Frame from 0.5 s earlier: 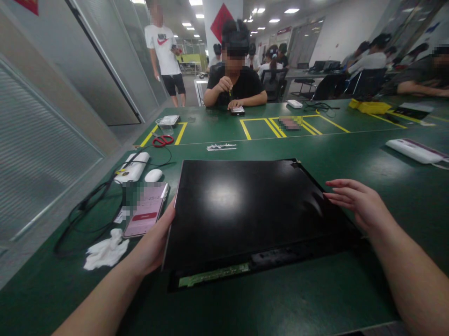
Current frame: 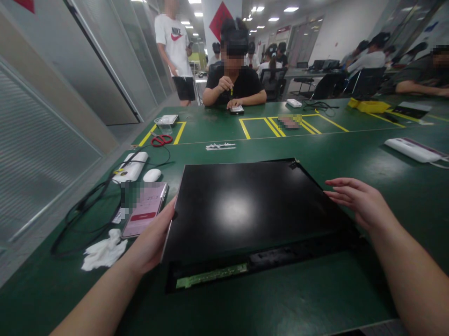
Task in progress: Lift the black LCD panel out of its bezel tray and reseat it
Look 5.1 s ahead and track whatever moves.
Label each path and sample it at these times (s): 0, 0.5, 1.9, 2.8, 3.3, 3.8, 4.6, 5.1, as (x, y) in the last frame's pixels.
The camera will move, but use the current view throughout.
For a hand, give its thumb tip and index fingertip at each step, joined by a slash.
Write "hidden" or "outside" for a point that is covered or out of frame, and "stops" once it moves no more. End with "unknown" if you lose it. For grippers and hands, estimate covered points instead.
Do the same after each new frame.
left hand: (190, 202)/(193, 191) (183, 207)/(185, 192) (187, 213)/(186, 198) (189, 216)/(185, 204) (191, 217)/(189, 205) (195, 224)/(193, 214) (194, 228)/(189, 217) (193, 229)/(192, 216)
right hand: (331, 188)/(330, 183) (328, 188)/(328, 185) (319, 193)/(317, 191) (319, 193)/(318, 192) unknown

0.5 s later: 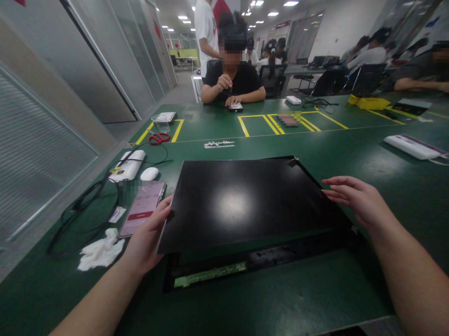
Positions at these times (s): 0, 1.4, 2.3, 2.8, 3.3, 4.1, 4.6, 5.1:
black LCD panel: (249, 200) (249, 200) (250, 201) (250, 202) (256, 201) stops
left hand: (180, 206)/(182, 190) (184, 212)/(184, 197) (187, 215)/(183, 202) (188, 215)/(186, 203) (193, 223)/(191, 213) (192, 227)/(187, 216) (191, 228)/(190, 215) (200, 236)/(197, 209)
right hand: (327, 185)/(327, 182) (318, 191)/(316, 189) (317, 191)/(317, 190) unknown

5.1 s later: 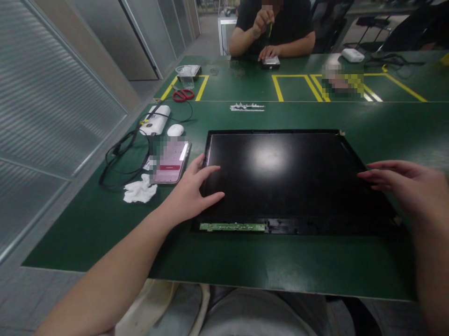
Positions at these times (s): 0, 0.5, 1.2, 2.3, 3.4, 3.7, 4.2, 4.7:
black LCD panel: (283, 174) (278, 174) (276, 155) (275, 161) stops
black bezel tray with green circuit board: (283, 179) (283, 179) (279, 160) (277, 166) stops
left hand: (222, 194)/(220, 170) (211, 178)/(202, 163) (209, 169)/(198, 147) stops
right hand: (367, 173)/(365, 168) (360, 171)/(363, 173) (360, 177)/(368, 150) (353, 180)/(358, 155) stops

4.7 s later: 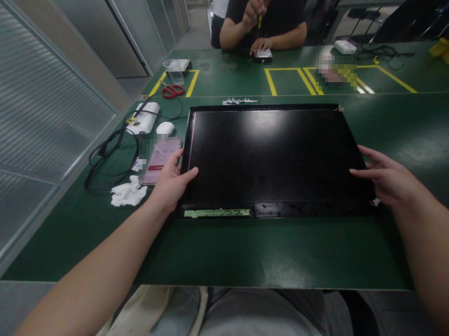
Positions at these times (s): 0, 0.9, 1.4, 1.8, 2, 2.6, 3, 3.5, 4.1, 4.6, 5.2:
black LCD panel: (272, 155) (268, 154) (266, 155) (265, 155) (265, 154) (267, 158) (270, 161) (271, 162) (279, 161) stops
right hand: (345, 172)/(350, 145) (345, 171)/(350, 144) (344, 170)/(351, 145) (343, 168)/(351, 145) (342, 168)/(350, 145) (342, 169)/(350, 149) (339, 169)/(345, 154) (336, 169)/(337, 164) (352, 171)/(360, 151) stops

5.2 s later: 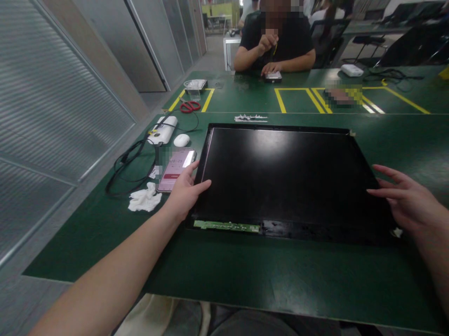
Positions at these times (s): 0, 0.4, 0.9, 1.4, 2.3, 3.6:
black LCD panel: (288, 174) (284, 175) (280, 177) (278, 174) stops
black bezel tray with green circuit board: (288, 179) (284, 180) (280, 182) stops
left hand: (213, 181)/(204, 160) (212, 182)/(205, 162) (211, 182)/(206, 165) (204, 175)/(205, 163) (214, 178)/(215, 165) (221, 184)/(218, 167)
right hand: (366, 193)/(371, 168) (356, 193)/(365, 166) (352, 190)/(354, 170) (353, 189)/(347, 179) stops

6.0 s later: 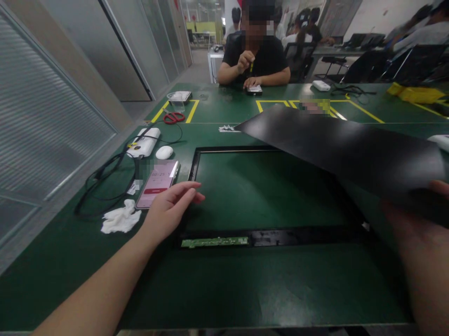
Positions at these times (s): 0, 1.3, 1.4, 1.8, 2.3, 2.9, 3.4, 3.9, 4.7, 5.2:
black LCD panel: hidden (382, 158) (383, 159) (377, 159) (375, 160) (375, 160) (377, 159) (380, 158) (355, 151) (303, 169)
left hand: (199, 189)/(202, 186) (201, 200)/(212, 206) (201, 200)/(213, 206) (204, 204)/(215, 209) (205, 205)/(215, 209) (206, 207)/(215, 212) (206, 207)/(215, 212) (206, 208)/(215, 213) (208, 201)/(214, 202) (185, 177)/(195, 174)

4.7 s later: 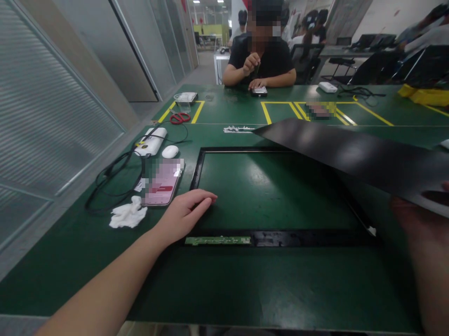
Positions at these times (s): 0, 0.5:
black LCD panel: (361, 154) (307, 170)
left hand: (212, 200)/(217, 201) (190, 175)/(200, 174)

